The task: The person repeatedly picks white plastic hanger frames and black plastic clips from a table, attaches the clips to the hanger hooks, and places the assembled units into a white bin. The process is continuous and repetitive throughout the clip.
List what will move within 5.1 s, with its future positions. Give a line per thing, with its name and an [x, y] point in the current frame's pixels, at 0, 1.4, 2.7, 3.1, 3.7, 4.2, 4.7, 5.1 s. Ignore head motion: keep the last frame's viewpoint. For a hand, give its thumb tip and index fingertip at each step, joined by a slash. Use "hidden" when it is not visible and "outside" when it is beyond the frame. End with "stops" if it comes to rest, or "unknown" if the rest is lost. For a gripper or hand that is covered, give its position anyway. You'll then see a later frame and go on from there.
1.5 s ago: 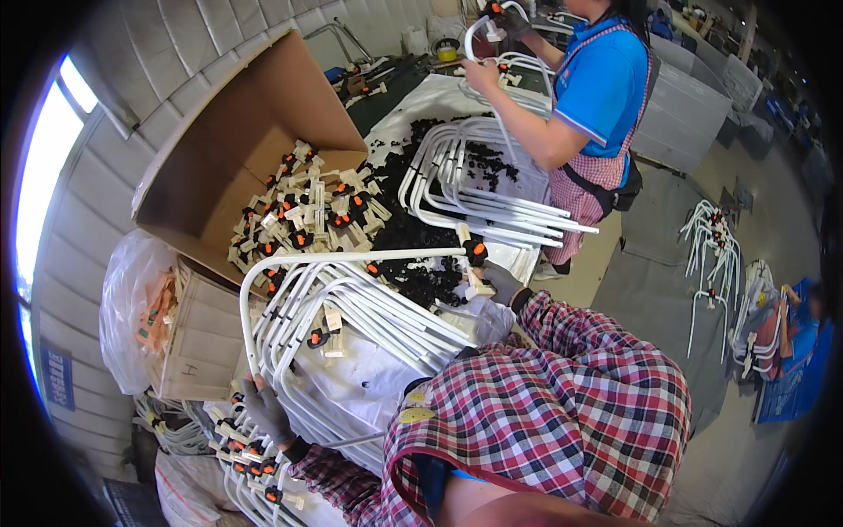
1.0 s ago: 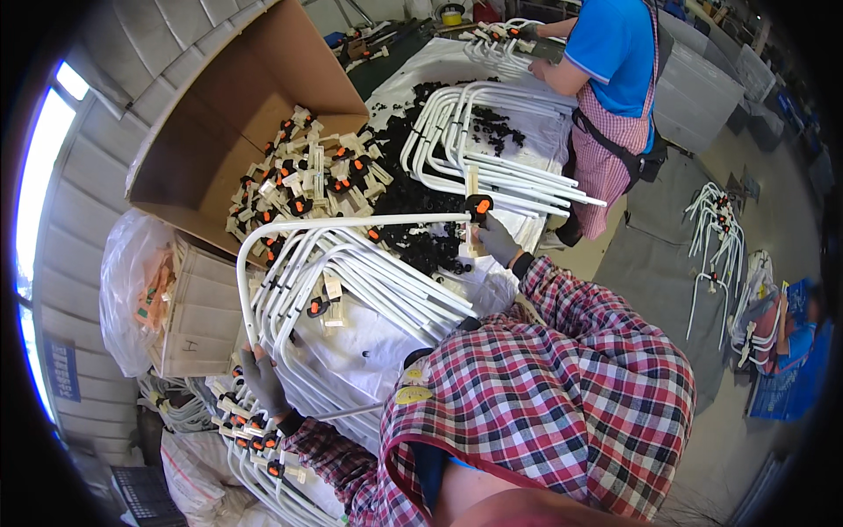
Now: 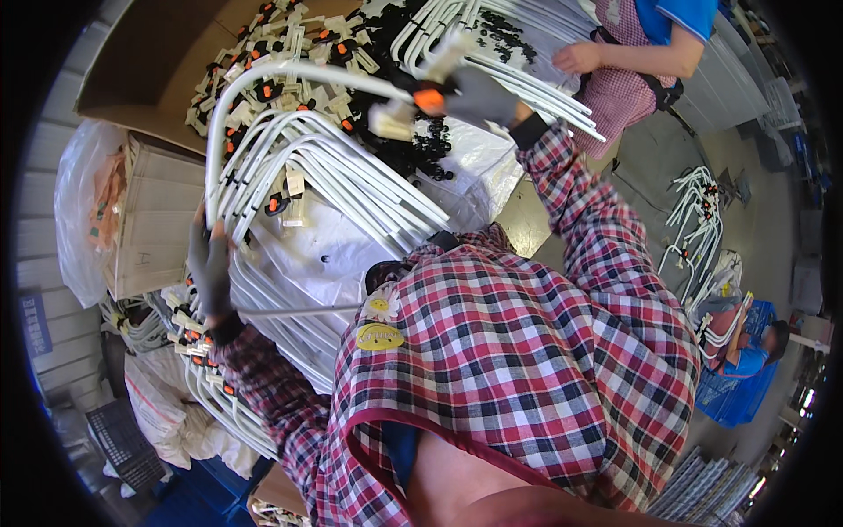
white U-shaped tube frame: [212, 217] [198, 307] [180, 282] [185, 275] [219, 208] [331, 154] [354, 138] [314, 152]
cream and black clamp with orange lever: [428, 97] [201, 333] [184, 307] [184, 293] [207, 222] [310, 151] [347, 142] [287, 181]
small black plastic clip: hidden [430, 132] [447, 121] [460, 125] [454, 138] hidden hidden hidden
left hand: [220, 221]/[207, 196] [213, 328]/[202, 316] [193, 299]/[192, 290] [196, 287]/[196, 279] [222, 225]/[223, 208] [323, 191]/[328, 128] [355, 180]/[354, 108] [300, 215]/[293, 137]
right hand: [424, 101]/[427, 90] [431, 135]/[420, 131] [442, 125]/[429, 133] [460, 138]/[452, 145] [452, 153]/[449, 161] [355, 135]/[357, 109] [471, 142]/[470, 135] [456, 145]/[454, 140]

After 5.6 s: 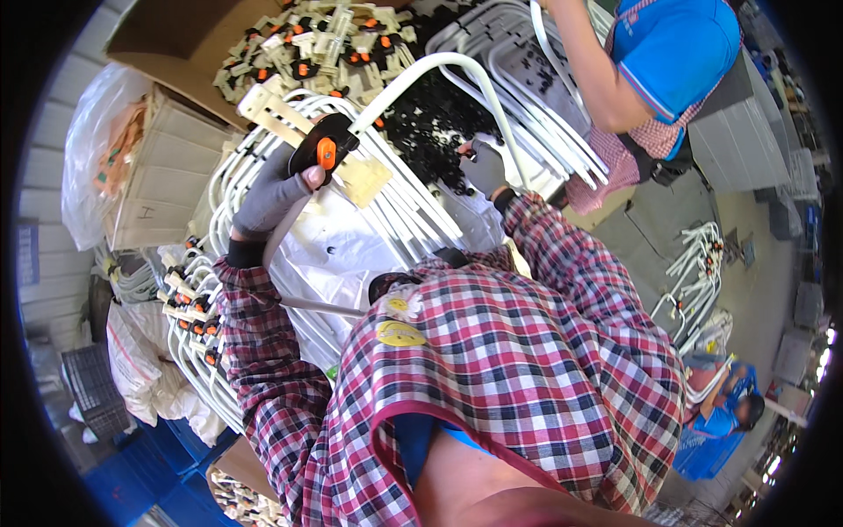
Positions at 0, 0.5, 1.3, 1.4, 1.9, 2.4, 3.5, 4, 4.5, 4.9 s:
white U-shaped tube frame: [350, 133] [333, 151] [332, 147] [338, 148] [326, 5] [246, 351] [227, 355] [227, 355] hidden hidden
cream and black clamp with orange lever: [324, 149] [310, 146] [308, 141] [317, 138] [185, 189] [238, 352] [223, 353] [223, 353] hidden hidden
white U-shaped tube frame: hidden hidden hidden hidden hidden hidden [267, 134] [268, 129] [240, 139] [238, 194]
small black plastic clip: [468, 153] [346, 131] [345, 127] [358, 119] hidden hidden hidden hidden hidden hidden
left hand: [326, 167]/[330, 127] [311, 161]/[325, 128] [302, 199]/[300, 149] [290, 229]/[277, 184] [289, 341]/[226, 381] [323, 359]/[300, 355] [283, 274]/[257, 281] [263, 282]/[252, 282] [225, 209]/[195, 183] [238, 205]/[237, 202]
right hand: [463, 157]/[461, 152] [358, 137]/[345, 118] [401, 97]/[411, 72] [461, 121]/[472, 111] [412, 182]/[404, 187] [412, 245]/[407, 244] [425, 198]/[426, 171] [418, 184]/[425, 172] [514, 94]/[495, 106] [472, 116]/[468, 116]

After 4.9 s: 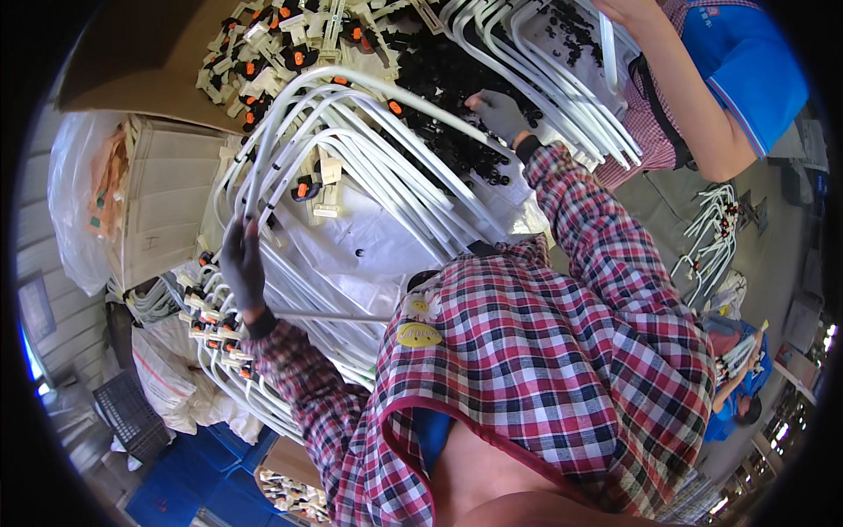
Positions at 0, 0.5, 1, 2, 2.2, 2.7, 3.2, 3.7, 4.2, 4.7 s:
white U-shaped tube frame: [250, 211] [221, 292] [212, 315] [313, 146] [284, 189] [239, 259] [208, 288] [234, 221] [272, 192] [221, 249]
cream and black clamp with orange lever: hidden hidden hidden hidden hidden [445, 7] [479, 134] [350, 75] [303, 76] [220, 269]
left hand: [250, 224]/[250, 221] [227, 303]/[237, 306] [221, 322]/[220, 312] [313, 174]/[294, 143] [294, 208]/[277, 189] [241, 276]/[241, 271] [217, 298]/[217, 290] [238, 235]/[216, 210] [287, 215]/[247, 183] [238, 269]/[228, 258]
right hand: [471, 101]/[467, 101] [471, 119]/[468, 117] [458, 126]/[448, 134] [312, 163]/[307, 142] [412, 12]/outside [464, 6]/outside [481, 91]/[468, 93] [354, 100]/[343, 87] [292, 126]/[260, 106] [414, 88]/[405, 74]

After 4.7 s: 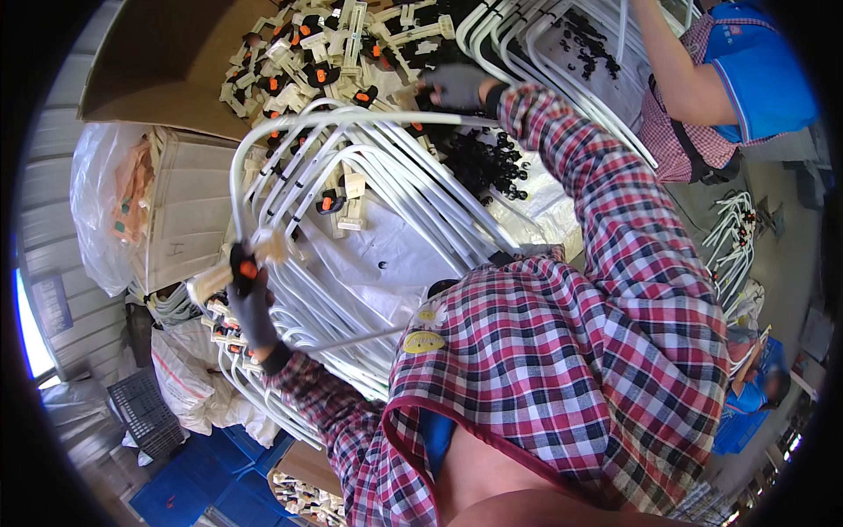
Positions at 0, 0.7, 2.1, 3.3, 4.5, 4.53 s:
white U-shaped tube frame: [244, 250] [232, 285] [378, 115] [349, 131] [339, 132] [341, 130]
cream and black clamp with orange lever: [244, 269] [232, 305] [355, 121] [335, 120] [323, 125] [323, 123]
left hand: [261, 269]/[251, 259] [246, 300]/[237, 290] [376, 153]/[372, 99] [334, 142]/[345, 108] [326, 147]/[328, 119] [327, 146]/[329, 118]
right hand: [427, 97]/[418, 83] [465, 122]/[454, 125] [496, 141]/[496, 128] [374, 114]/[362, 101] [435, 126]/[432, 118] [425, 121]/[422, 110]

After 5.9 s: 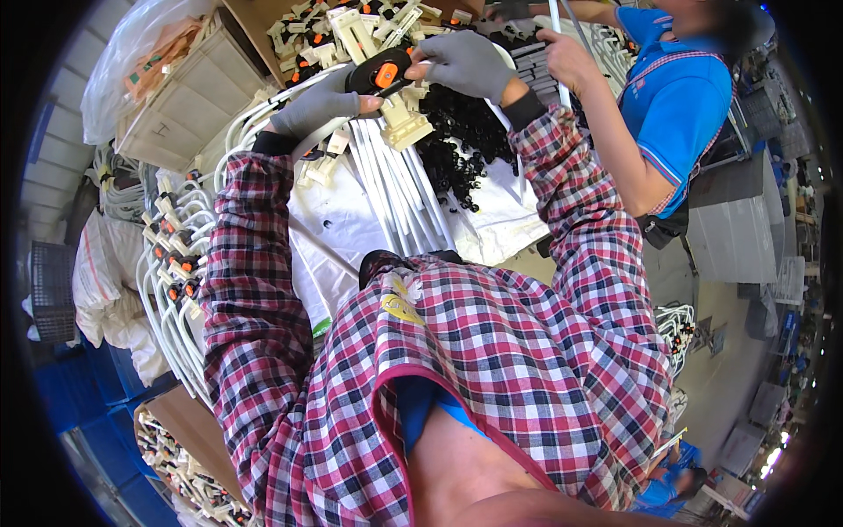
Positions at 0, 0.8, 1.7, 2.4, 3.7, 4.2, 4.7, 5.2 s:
white U-shaped tube frame: [391, 87] [213, 116] [185, 313] [181, 323] hidden hidden hidden hidden
cream and black clamp with orange lever: [382, 75] hidden [177, 312] [175, 321] hidden hidden hidden hidden
white U-shaped tube frame: hidden hidden hidden [301, 94] [308, 84] [187, 243] [187, 205] [240, 152]
small black plastic clip: hidden hidden hidden hidden hidden hidden [487, 145] [444, 75]
left hand: [378, 105]/[382, 74] [269, 214]/[213, 207] [264, 329]/[243, 323] [272, 240]/[245, 242] [307, 96]/[309, 79] [195, 257]/[193, 238] [194, 223]/[190, 198] [261, 181]/[239, 133]
right hand: [411, 81]/[415, 62] [345, 267]/[330, 251] [444, 170]/[446, 164] [425, 186]/[433, 170] [506, 126]/[498, 141] [480, 163]/[486, 153] [482, 150]/[472, 146] [424, 85]/[432, 83]

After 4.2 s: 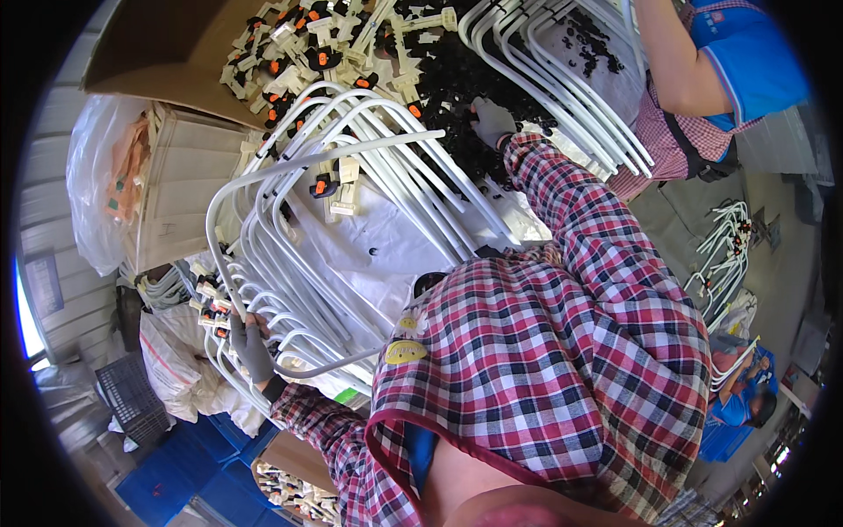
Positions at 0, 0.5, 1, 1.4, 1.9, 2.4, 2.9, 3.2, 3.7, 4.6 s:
white U-shaped tube frame: [238, 306] [225, 279] [239, 234] [280, 163] [250, 237] [225, 251] [227, 252] [258, 183] [266, 168] [222, 264]
cream and black clamp with orange lever: hidden hidden hidden hidden [418, 9] [509, 91] [437, 105] [334, 27] [256, 196] [222, 286]
small black plastic clip: hidden [466, 109] [373, 79] hidden hidden hidden hidden hidden hidden hidden
left hand: [249, 314]/[242, 299] [236, 290]/[225, 272] [269, 242]/[232, 217] [283, 181]/[276, 166] [253, 256]/[250, 244] [234, 262]/[235, 257] [233, 258]/[229, 248] [266, 197]/[239, 172] [271, 199]/[264, 190] [232, 278]/[231, 274]
right hand: [474, 123]/[476, 111] [462, 116]/[453, 115] [355, 103]/[371, 88] [330, 73]/[333, 59] [435, 26]/[444, 22] [521, 62]/[505, 65] [436, 118]/[434, 111] [331, 82]/[334, 78] [391, 31]/[385, 26] [467, 116]/[457, 115]

